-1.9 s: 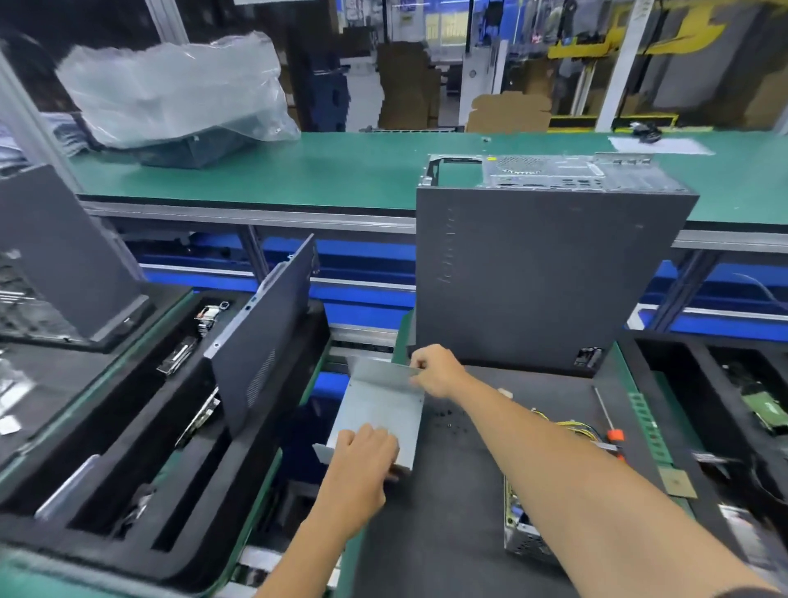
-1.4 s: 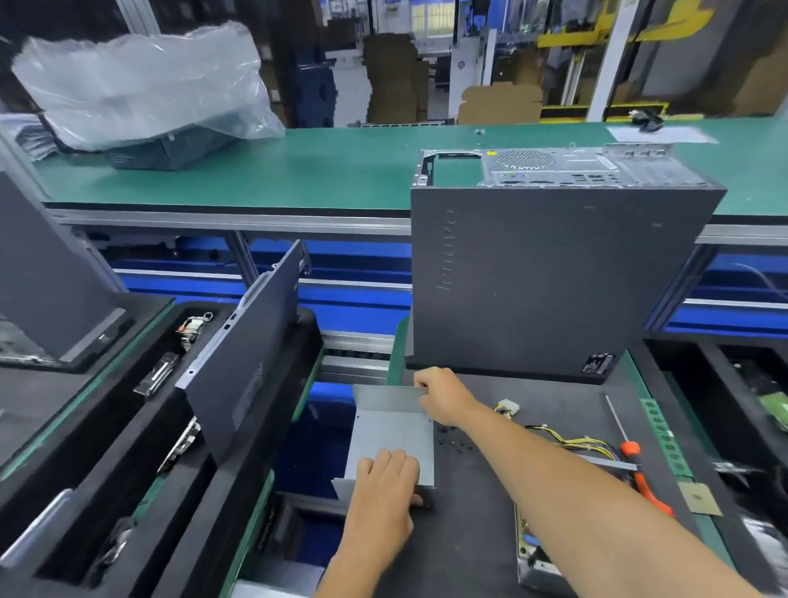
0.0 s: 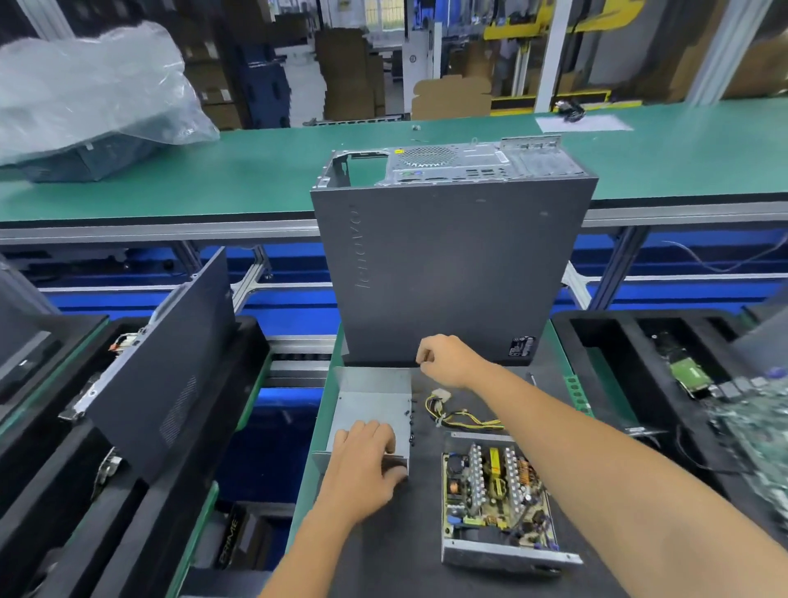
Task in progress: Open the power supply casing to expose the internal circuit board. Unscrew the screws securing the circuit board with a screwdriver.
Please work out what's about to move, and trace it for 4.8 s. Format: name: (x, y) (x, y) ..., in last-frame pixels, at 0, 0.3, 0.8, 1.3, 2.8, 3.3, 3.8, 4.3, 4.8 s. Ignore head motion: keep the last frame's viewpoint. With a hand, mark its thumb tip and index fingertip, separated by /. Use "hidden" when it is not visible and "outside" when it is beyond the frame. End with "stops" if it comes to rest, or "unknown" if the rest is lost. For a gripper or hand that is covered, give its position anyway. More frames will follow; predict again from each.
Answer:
orange and black screwdriver: (554, 430) (554, 430) (567, 435) (585, 402) (480, 435) (493, 420) (490, 424) stops
left hand: (406, 463)/(389, 453) (469, 426)/(459, 415) (450, 434)/(456, 433) (420, 438)/(421, 443) (441, 445)/(440, 444) (448, 440)/(443, 445) (453, 443)/(455, 441) (449, 437)/(457, 438) (451, 444)/(450, 449)
right hand: (428, 361)/(421, 365) (516, 360)/(511, 373) (569, 459)/(582, 434) (608, 405)/(602, 410) (479, 423)/(492, 420) (494, 413)/(506, 404) (494, 413)/(504, 407) (488, 410)/(502, 400) (485, 414)/(496, 403)

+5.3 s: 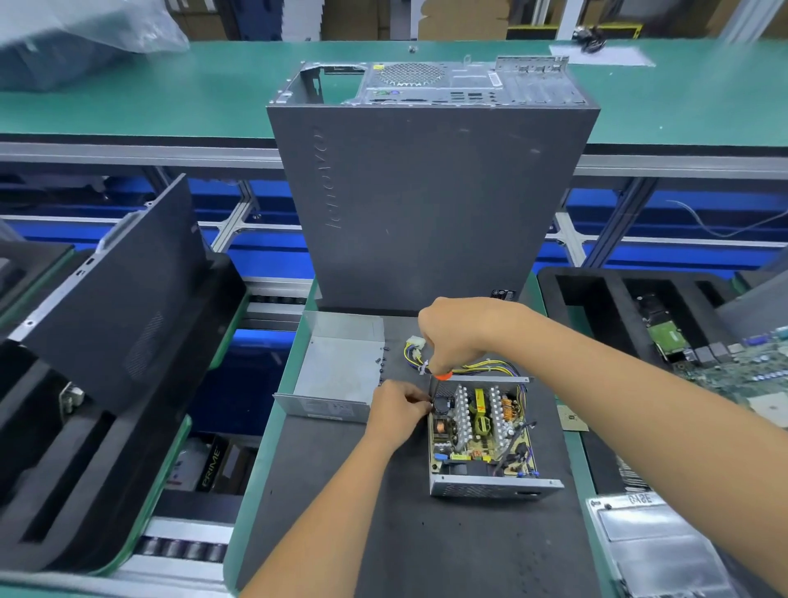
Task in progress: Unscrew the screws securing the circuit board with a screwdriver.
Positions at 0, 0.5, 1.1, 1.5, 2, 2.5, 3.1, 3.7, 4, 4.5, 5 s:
orange and black screwdriver: (443, 375) (437, 378) (440, 373) (434, 376) (430, 366) (426, 356) (435, 355) (433, 351) (433, 353) (433, 356) (441, 359)
left hand: (428, 403)/(427, 400) (424, 400)/(428, 399) (423, 400)/(430, 401) (423, 404)/(429, 403) (451, 373)/(454, 370) (458, 377)/(447, 355) (439, 374)/(444, 362) (438, 377)/(439, 357) (456, 375)/(450, 354) (452, 379)/(445, 357) (447, 384)/(440, 370)
right hand: (442, 361)/(456, 347) (445, 357)/(445, 353) (435, 349)/(455, 353) (439, 356)/(437, 354) (415, 364)/(427, 344) (429, 361)/(419, 341) (449, 359)/(427, 346) (436, 367)/(431, 341) (433, 347)/(449, 349) (444, 352)/(439, 340) (450, 368)/(432, 348)

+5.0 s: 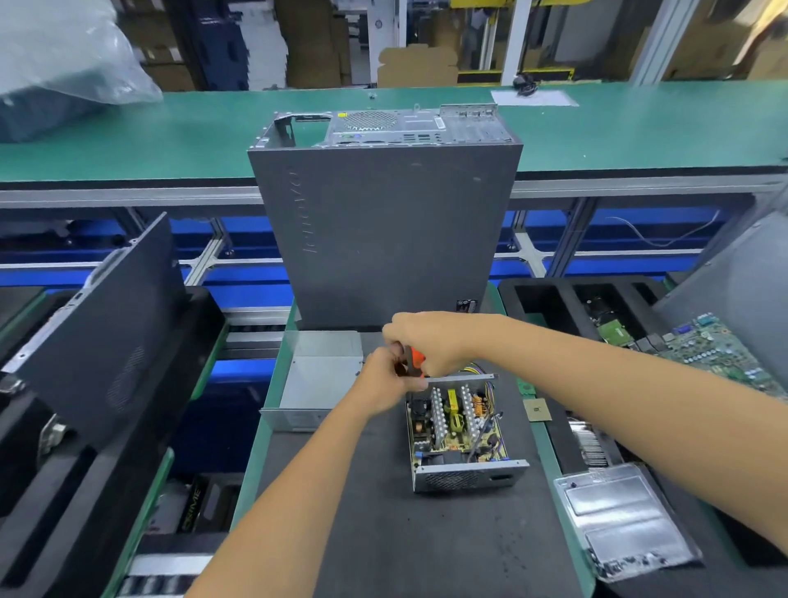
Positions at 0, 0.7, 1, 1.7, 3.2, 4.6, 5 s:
orange and black screwdriver: (414, 360) (405, 366) (405, 366) (406, 366) (409, 369) (413, 352) (426, 327)
left hand: (422, 385)/(415, 373) (434, 382)/(424, 366) (427, 382)/(415, 365) (390, 394)/(392, 390) (401, 408)/(409, 408) (384, 404)/(396, 395) (379, 373)/(382, 380)
right hand: (422, 367)/(405, 350) (403, 345)/(406, 338) (400, 353)/(403, 339) (415, 357)/(397, 350) (402, 355)/(407, 346) (413, 330)/(415, 328) (427, 303)/(428, 303)

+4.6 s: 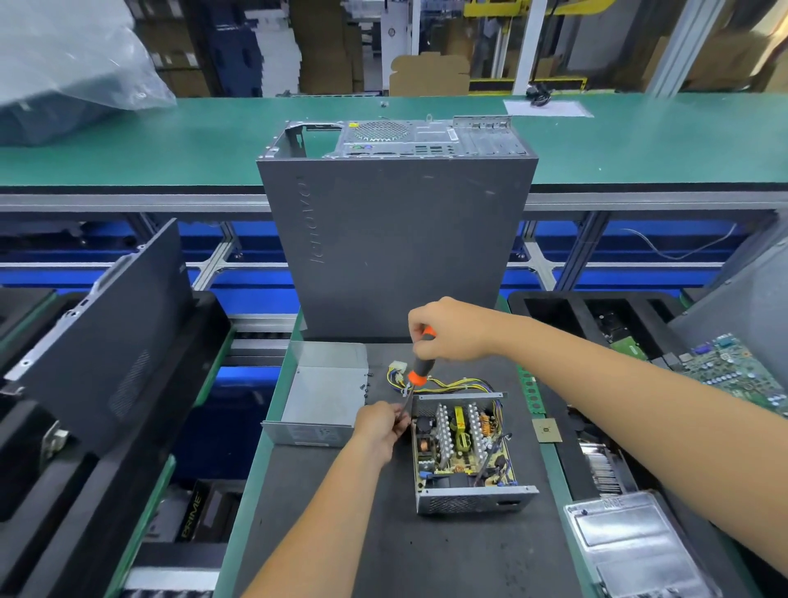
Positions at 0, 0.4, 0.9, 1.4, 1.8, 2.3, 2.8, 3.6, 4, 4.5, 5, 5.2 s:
orange and black screwdriver: (420, 369) (434, 343) (441, 341) (443, 337) (430, 349) (407, 424) (404, 435) (415, 441) (412, 447) (414, 446) (418, 452) (419, 456)
left hand: (388, 418)/(401, 409) (384, 387)/(386, 395) (389, 394)/(371, 390) (367, 366)/(370, 375) (402, 408)/(401, 406) (410, 478)/(411, 473) (417, 481)/(414, 481) (413, 479)/(417, 477) (413, 484)/(414, 479) stops
right hand: (420, 345)/(423, 344) (435, 318)/(437, 318) (442, 319)/(445, 320) (442, 314)/(445, 316) (425, 327)/(433, 331) (389, 410)/(405, 404) (386, 422)/(405, 414) (412, 433)/(416, 422) (403, 425)/(423, 415) (409, 426)/(431, 420) (407, 430)/(430, 418) (406, 442)/(441, 427)

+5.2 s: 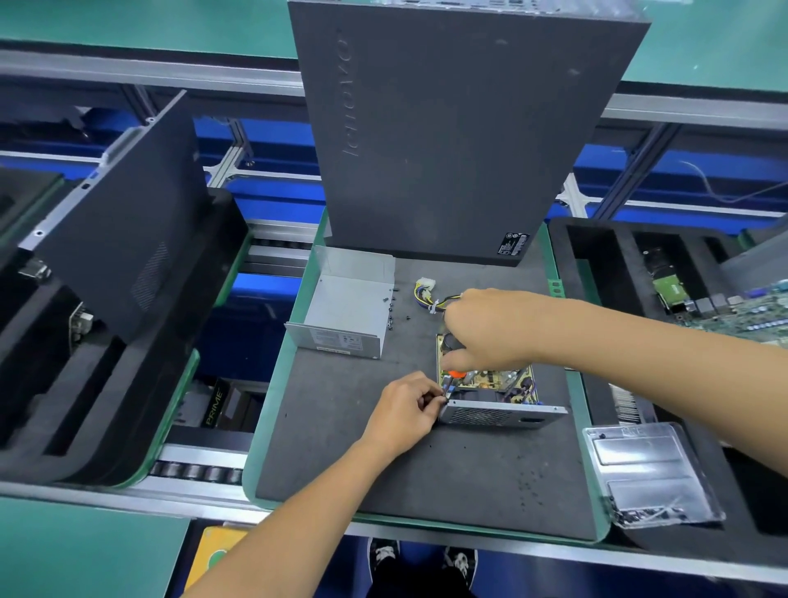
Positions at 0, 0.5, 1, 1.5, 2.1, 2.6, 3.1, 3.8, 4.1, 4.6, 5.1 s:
orange and black screwdriver: (456, 367) (450, 361) (453, 360) (459, 361) (454, 371) (455, 373) (454, 361) (458, 362) (465, 359) (459, 362) (466, 348)
right hand: (442, 353)/(482, 341) (457, 354)/(445, 353) (421, 326)/(476, 329) (476, 350)/(454, 357) (422, 350)/(455, 333) (451, 352)/(444, 339) (465, 352)/(441, 339) (457, 344)/(446, 331) (440, 332)/(457, 321) (451, 343)/(454, 330) (487, 337)/(462, 332)

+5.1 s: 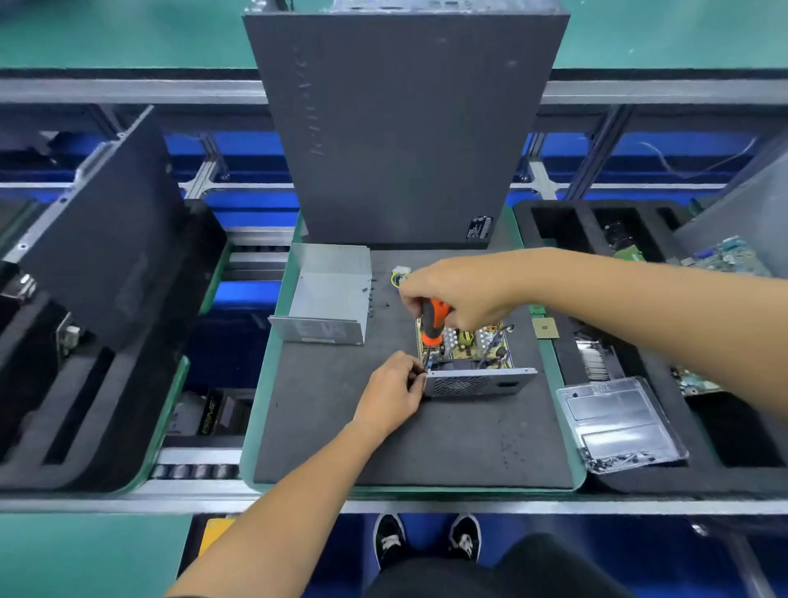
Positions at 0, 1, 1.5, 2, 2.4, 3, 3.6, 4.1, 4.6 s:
orange and black screwdriver: (431, 329) (423, 341) (433, 352) (429, 332) (436, 340) (434, 341) (435, 339) (454, 277) (462, 274)
left hand: (420, 375)/(419, 370) (414, 385)/(415, 380) (410, 389)/(416, 379) (407, 391)/(414, 382) (407, 391)/(416, 381) (407, 391)/(413, 381) (408, 387)/(413, 380) (412, 383)/(417, 377) (410, 390)/(413, 377)
right hand: (449, 317)/(426, 315) (419, 333)/(413, 327) (414, 333)/(427, 321) (416, 339)/(416, 325) (448, 324)/(419, 323) (435, 334)/(420, 324) (430, 331)/(423, 318) (445, 247)/(455, 245) (460, 245)/(470, 244)

